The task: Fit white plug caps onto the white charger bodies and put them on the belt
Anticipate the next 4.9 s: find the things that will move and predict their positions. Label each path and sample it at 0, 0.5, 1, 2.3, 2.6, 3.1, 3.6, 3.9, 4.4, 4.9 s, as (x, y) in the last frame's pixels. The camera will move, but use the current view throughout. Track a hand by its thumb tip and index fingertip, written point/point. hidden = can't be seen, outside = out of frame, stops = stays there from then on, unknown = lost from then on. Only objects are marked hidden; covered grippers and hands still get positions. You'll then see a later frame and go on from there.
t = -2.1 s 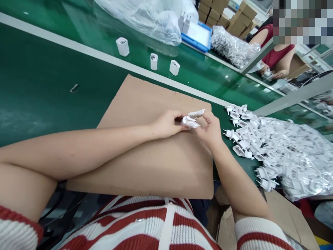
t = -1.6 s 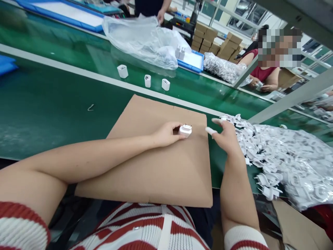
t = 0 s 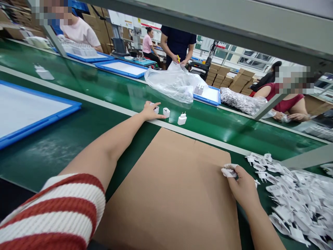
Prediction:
white charger body: (166, 112) (166, 110) (192, 158) (209, 184) (207, 186) (203, 186) (201, 187) (207, 191) (224, 168) (197, 129)
white charger body: (157, 110) (169, 115) (196, 170) (183, 157) stops
white charger body: hidden hidden (187, 150) (180, 148) stops
white plug cap: (231, 172) (258, 182) (273, 213) (230, 210) (221, 215) (210, 209) (206, 200) (216, 203) (233, 170) (198, 125)
left hand: (164, 117)/(158, 106) (170, 116)/(164, 108) (195, 166)/(189, 152) (213, 188)/(206, 182) (212, 188)/(204, 183) (211, 187)/(204, 182) (212, 186)/(203, 182) (211, 186)/(204, 183) (215, 162)/(214, 153) (196, 133)/(191, 120)
right hand: (226, 170)/(224, 168) (229, 169)/(231, 163) (230, 176)/(232, 168) (213, 181)/(204, 174) (212, 180)/(205, 175) (212, 179)/(206, 175) (214, 179)/(208, 180) (210, 177)/(205, 171) (241, 188)/(244, 177) (247, 177)/(252, 168)

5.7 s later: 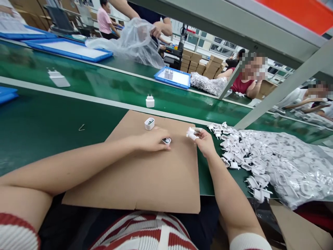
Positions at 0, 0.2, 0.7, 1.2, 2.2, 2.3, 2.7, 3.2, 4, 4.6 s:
white charger body: (166, 142) (169, 142) (167, 139) (162, 138) (170, 109) (160, 106) (111, 91) stops
white charger body: (150, 124) (150, 124) (150, 124) (150, 124) (150, 124) (150, 124) (150, 124) (166, 139) (166, 138) (162, 138)
white plug cap: (191, 133) (184, 139) (156, 131) (149, 132) (170, 105) (158, 101) (108, 86) stops
white plug cap: hidden hidden hidden hidden hidden hidden (203, 127) (183, 132) (147, 128) (147, 132)
left hand: (171, 150)/(171, 143) (177, 151)/(174, 140) (176, 146)/(171, 141) (174, 147)/(170, 142) (174, 119)/(172, 114) unknown
right hand: (189, 134)/(190, 129) (185, 140)/(184, 138) (176, 139)/(173, 138) (177, 140)/(174, 142) (202, 130)/(207, 125) (204, 132)/(207, 127) (202, 130)/(201, 126) (185, 132)/(185, 127) (176, 139)/(173, 137) (179, 140)/(173, 141)

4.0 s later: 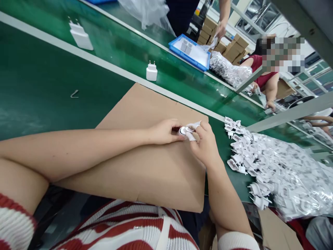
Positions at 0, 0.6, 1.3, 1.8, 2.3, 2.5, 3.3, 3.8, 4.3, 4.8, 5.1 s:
white charger body: (182, 132) (177, 133) (180, 141) (183, 80) (177, 75) hidden hidden hidden hidden hidden hidden
white plug cap: (187, 130) (187, 131) (187, 129) (180, 82) (163, 73) (113, 42) stops
left hand: (187, 139)/(184, 134) (184, 139)/(183, 135) (187, 140)/(188, 133) (179, 89)/(178, 84) (171, 82)/(166, 70) (191, 111)/(186, 107) (190, 137)/(197, 134) (192, 137)/(198, 135) (190, 135)/(199, 133) (188, 137)/(199, 136) (187, 139)/(199, 135)
right hand: (191, 134)/(187, 130) (193, 135)/(185, 134) (188, 132)/(185, 124) (191, 123)/(193, 118) (189, 126)/(188, 121) (196, 124)/(188, 121) (190, 135)/(188, 129) (190, 135)/(190, 137) (191, 135)/(192, 138) (193, 136)/(196, 142) (191, 135)/(194, 142)

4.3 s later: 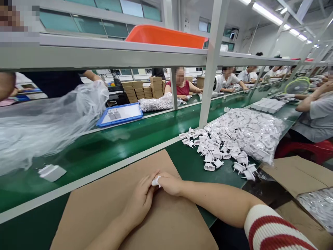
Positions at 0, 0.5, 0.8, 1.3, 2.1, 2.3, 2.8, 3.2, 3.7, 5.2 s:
left hand: (154, 182)/(161, 171) (154, 186)/(163, 174) (155, 187)/(162, 174) (156, 186)/(161, 179) (156, 186)/(160, 180) (156, 186)/(160, 179) (156, 186)/(160, 179) (157, 186)/(161, 177) (156, 186)/(161, 178) (156, 186)/(160, 180)
right hand: (153, 183)/(154, 186) (151, 186)/(160, 185) (150, 186)/(159, 186) (144, 187)/(156, 186) unknown

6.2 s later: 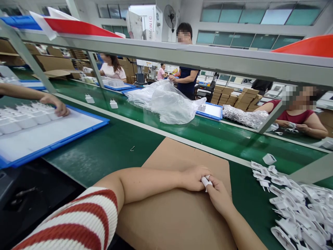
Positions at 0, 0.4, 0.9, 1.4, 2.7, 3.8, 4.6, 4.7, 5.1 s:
white charger body: (270, 159) (270, 159) (270, 159) (270, 159) (270, 159) (270, 159) (270, 159) (270, 159) (203, 138)
white plug cap: hidden hidden hidden hidden hidden (249, 167) (224, 170) (221, 171) (216, 176)
left hand: (204, 186)/(212, 184) (204, 186)/(212, 184) (205, 185)/(212, 184) (205, 186)/(211, 184) (205, 185)/(212, 185) (213, 188)/(216, 184) (204, 166)/(207, 161) (203, 165)/(206, 159) (200, 142)/(194, 136)
right hand: (204, 182)/(202, 186) (204, 182)/(202, 186) (204, 182)/(203, 186) (204, 181)/(202, 185) (204, 182)/(202, 186) (246, 165)/(251, 161) (221, 172)/(219, 166) (217, 173)/(216, 167) (213, 177)/(210, 173)

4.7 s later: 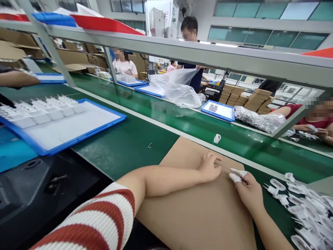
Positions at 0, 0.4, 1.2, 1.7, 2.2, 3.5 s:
white charger body: (217, 139) (216, 139) (230, 181) (224, 177) (221, 176) (207, 136)
white plug cap: (238, 176) (232, 180) (240, 177) (226, 177) (223, 175) (206, 133)
left hand: (218, 168)/(221, 162) (214, 144)/(209, 138) (228, 185)/(227, 178) (228, 186)/(221, 180) (226, 185)/(218, 180) (207, 139)/(205, 133)
right hand: (234, 177)/(231, 171) (229, 180)/(225, 177) (238, 174)/(236, 171) (227, 180)/(220, 173) (227, 181)/(221, 179) (272, 192)/(264, 179)

